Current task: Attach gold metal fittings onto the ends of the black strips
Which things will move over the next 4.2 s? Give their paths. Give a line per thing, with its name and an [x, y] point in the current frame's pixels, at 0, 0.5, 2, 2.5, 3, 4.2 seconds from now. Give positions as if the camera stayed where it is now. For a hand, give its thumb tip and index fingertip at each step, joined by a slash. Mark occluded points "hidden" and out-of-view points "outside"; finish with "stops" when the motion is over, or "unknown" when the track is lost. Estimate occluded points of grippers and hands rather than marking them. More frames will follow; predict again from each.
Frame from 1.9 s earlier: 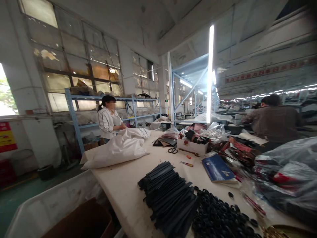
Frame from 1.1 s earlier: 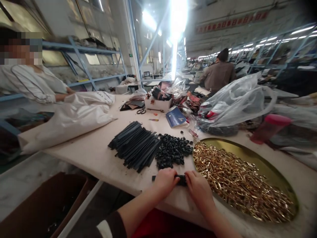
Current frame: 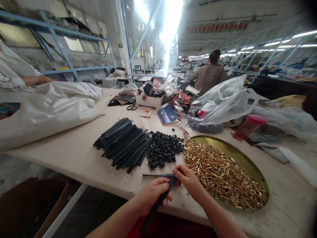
black strip: [159, 202] [161, 190] [171, 187] [172, 183] [174, 177] [168, 183]
gold metal fitting: hidden hidden hidden hidden [195, 168] [177, 186]
left hand: [169, 183]/[173, 185] [166, 178]/[170, 176] [171, 189]/[172, 180] [174, 183]/[173, 187] [179, 176]/[177, 180] [175, 182]/[176, 185]
right hand: [175, 166]/[175, 170] [181, 149]/[181, 150] unknown

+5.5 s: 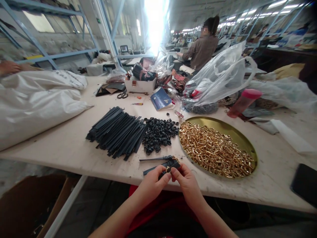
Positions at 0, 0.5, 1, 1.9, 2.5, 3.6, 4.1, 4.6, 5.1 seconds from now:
black strip: [163, 174] [168, 175] [168, 172] [157, 159] [162, 161] [165, 175] [168, 178] [169, 185] [168, 176]
gold metal fitting: [168, 169] [174, 171] hidden hidden hidden hidden [177, 174] [181, 182] [178, 177]
small black loop: hidden hidden hidden [168, 143] [169, 159] [173, 175] [171, 178] [172, 185] [171, 177]
left hand: [170, 173]/[171, 178] [169, 175]/[169, 181] [172, 176]/[167, 182] [158, 159]/[160, 162] [165, 165]/[165, 171] [171, 176]/[167, 174] [173, 183]/[172, 176] [172, 188]/[171, 192] [170, 180]/[168, 189]
right hand: [171, 168]/[172, 171] [174, 171]/[173, 173] [170, 171]/[171, 173] [168, 143]/[169, 145] [171, 159]/[170, 158] [174, 171]/[175, 176] [173, 176]/[173, 177] [175, 181]/[171, 180] [173, 176]/[170, 175]

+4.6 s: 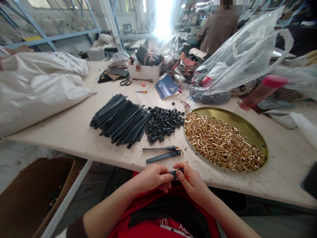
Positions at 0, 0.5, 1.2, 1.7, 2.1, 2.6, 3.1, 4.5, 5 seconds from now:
black strip: [171, 175] [171, 166] [172, 170] [167, 165] [167, 164] [157, 150] [156, 147] stops
black strip: hidden hidden hidden hidden hidden hidden [143, 129] [165, 149] [167, 153]
gold metal fitting: [184, 172] [181, 167] [181, 173] [179, 166] [178, 164] hidden hidden hidden hidden
small black loop: [175, 175] [173, 167] [174, 170] [169, 164] [169, 165] hidden hidden hidden hidden
left hand: [174, 177]/[173, 181] [173, 170]/[170, 178] [174, 175]/[172, 186] [170, 170]/[170, 175] [169, 169]/[168, 175] [158, 145]/[156, 146] [144, 139]/[143, 140] [166, 150]/[168, 155] [165, 156]/[167, 162]
right hand: [177, 171]/[174, 169] [176, 166]/[173, 165] [175, 170]/[172, 167] [172, 164]/[167, 161] [172, 165]/[168, 160] [167, 149]/[164, 146] [175, 144]/[175, 137] [176, 140]/[178, 142] [181, 142]/[180, 141]

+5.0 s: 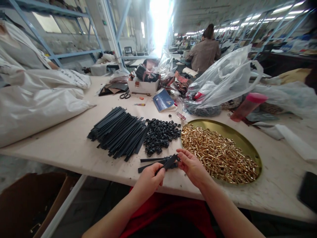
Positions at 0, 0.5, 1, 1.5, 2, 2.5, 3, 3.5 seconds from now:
black strip: [165, 166] [165, 168] [167, 167] [170, 176] [174, 178] [171, 189] [173, 168] [172, 169]
small black loop: [177, 157] [172, 161] [169, 164] [172, 176] [183, 173] [177, 189] [173, 166] hidden
left hand: [164, 169]/[166, 176] [167, 170]/[169, 176] [167, 169]/[168, 178] [170, 179]/[171, 190] [172, 183]/[171, 193] [165, 191]/[160, 198] [173, 172]/[173, 171] [175, 173]/[174, 174]
right hand: [179, 154]/[178, 153] [174, 159]/[172, 154] [172, 163]/[168, 161] [175, 175]/[172, 176] [180, 179]/[180, 179] [179, 196]/[179, 197] [177, 169]/[168, 168] [173, 163]/[165, 165]

